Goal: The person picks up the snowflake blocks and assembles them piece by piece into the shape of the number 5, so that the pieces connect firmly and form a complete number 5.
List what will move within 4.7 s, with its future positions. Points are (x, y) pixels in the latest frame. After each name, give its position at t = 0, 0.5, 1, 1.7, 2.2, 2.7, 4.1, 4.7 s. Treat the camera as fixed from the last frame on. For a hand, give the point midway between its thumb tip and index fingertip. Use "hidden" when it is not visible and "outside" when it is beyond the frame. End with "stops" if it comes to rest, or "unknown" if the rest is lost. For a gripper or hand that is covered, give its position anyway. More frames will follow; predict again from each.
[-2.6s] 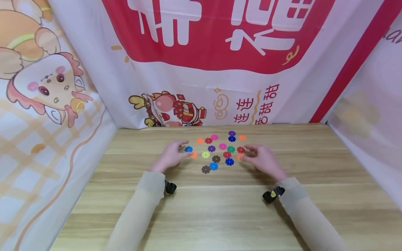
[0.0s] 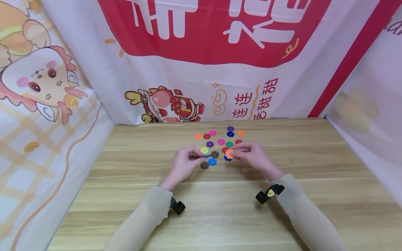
light blue snowflake block: (207, 156) (212, 162) (214, 163) (215, 168) (215, 163) stops
orange snowflake block: (229, 154) (223, 160) (222, 162) (224, 168) (223, 164) (224, 163) stops
left hand: (202, 158) (207, 163) (209, 165) (212, 169) (212, 164) stops
right hand: (227, 151) (221, 156) (220, 159) (219, 163) (219, 158) (218, 164) stops

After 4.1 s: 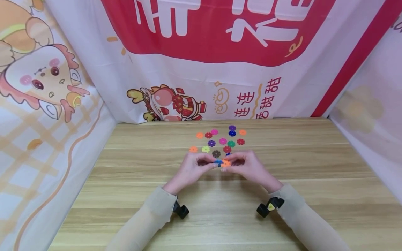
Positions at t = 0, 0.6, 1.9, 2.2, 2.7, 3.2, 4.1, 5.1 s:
orange snowflake block: (193, 149) (193, 149) (194, 149) (195, 150) (205, 159) (211, 162) (213, 164) (214, 166)
left hand: (214, 164) (216, 163) (190, 149) (192, 149) (200, 157) (206, 160) (208, 161) (209, 162)

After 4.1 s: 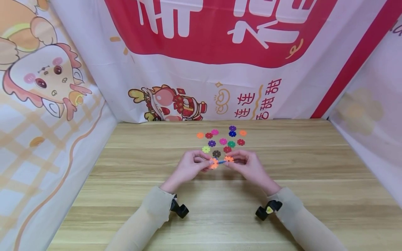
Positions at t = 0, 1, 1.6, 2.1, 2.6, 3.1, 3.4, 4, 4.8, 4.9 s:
orange snowflake block: (214, 164) (214, 165) (214, 162) (219, 159) stops
left hand: (209, 161) (209, 162) (210, 158) (200, 146) (202, 145) (203, 148) (203, 149) (202, 149) (202, 154) (203, 155)

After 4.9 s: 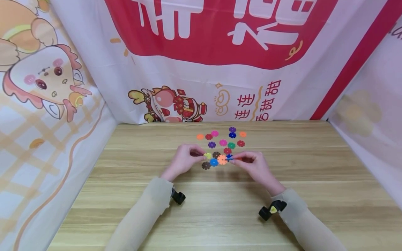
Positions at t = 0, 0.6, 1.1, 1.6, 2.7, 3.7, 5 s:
light blue snowflake block: (229, 160) (228, 160) (227, 161) (230, 163) (232, 167) (236, 164) (236, 166)
orange snowflake block: (236, 158) (236, 159) (235, 160) (238, 163) (240, 167) (244, 164) (244, 166)
orange snowflake block: (222, 160) (221, 161) (221, 162) (222, 163) (224, 168) (228, 164) (228, 167)
yellow snowflake block: (208, 155) (212, 160) (212, 162) (214, 163) (218, 167) (221, 164) (221, 166)
left hand: (203, 156) (208, 162) (209, 163) (210, 164) (213, 168) (202, 139) (199, 138)
right hand: (228, 159) (227, 160) (226, 161) (223, 163) (221, 168) (226, 165) (225, 166)

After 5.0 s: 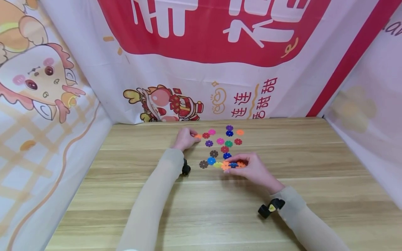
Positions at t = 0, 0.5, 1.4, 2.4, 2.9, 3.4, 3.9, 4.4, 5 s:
light blue snowflake block: (234, 165) (234, 164) (236, 164) (236, 164) (236, 164) (235, 164) (237, 163) (240, 160) (241, 160)
orange snowflake block: (225, 166) (226, 165) (228, 164) (229, 164) (227, 164) (227, 164) (229, 162) (232, 158) (234, 157)
yellow snowflake block: (218, 165) (218, 164) (220, 164) (221, 162) (220, 163) (220, 162) (222, 161) (225, 156) (227, 154)
orange snowflake block: (199, 137) (199, 138) (207, 155) (212, 162) (213, 163) (213, 163) (215, 161) (218, 155) (219, 152)
left hand: (196, 137) (196, 138) (204, 152) (208, 159) (208, 160) (208, 159) (211, 158) (205, 150) (202, 164)
right hand: (223, 165) (223, 165) (225, 164) (225, 164) (225, 165) (224, 164) (226, 162) (229, 158) (229, 157)

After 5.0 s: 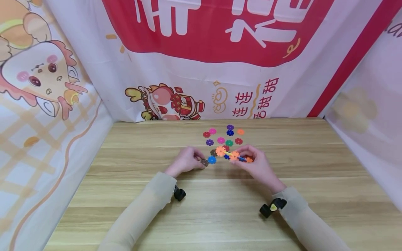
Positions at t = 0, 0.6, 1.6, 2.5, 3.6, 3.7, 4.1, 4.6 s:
light blue snowflake block: (242, 159) (242, 158) (239, 162) hidden (237, 171) (237, 172) (237, 172) (229, 173)
orange snowflake block: (249, 160) (249, 160) (245, 164) (239, 175) (240, 178) (240, 179) (240, 179) (229, 178)
orange snowflake block: (234, 156) (235, 155) (233, 158) (233, 160) (232, 165) (232, 165) (233, 165) (228, 167)
brown snowflake block: (204, 162) (207, 162) (213, 155) (215, 153) (217, 154) stops
left hand: (202, 162) (204, 161) (211, 157) (211, 155) (214, 156) stops

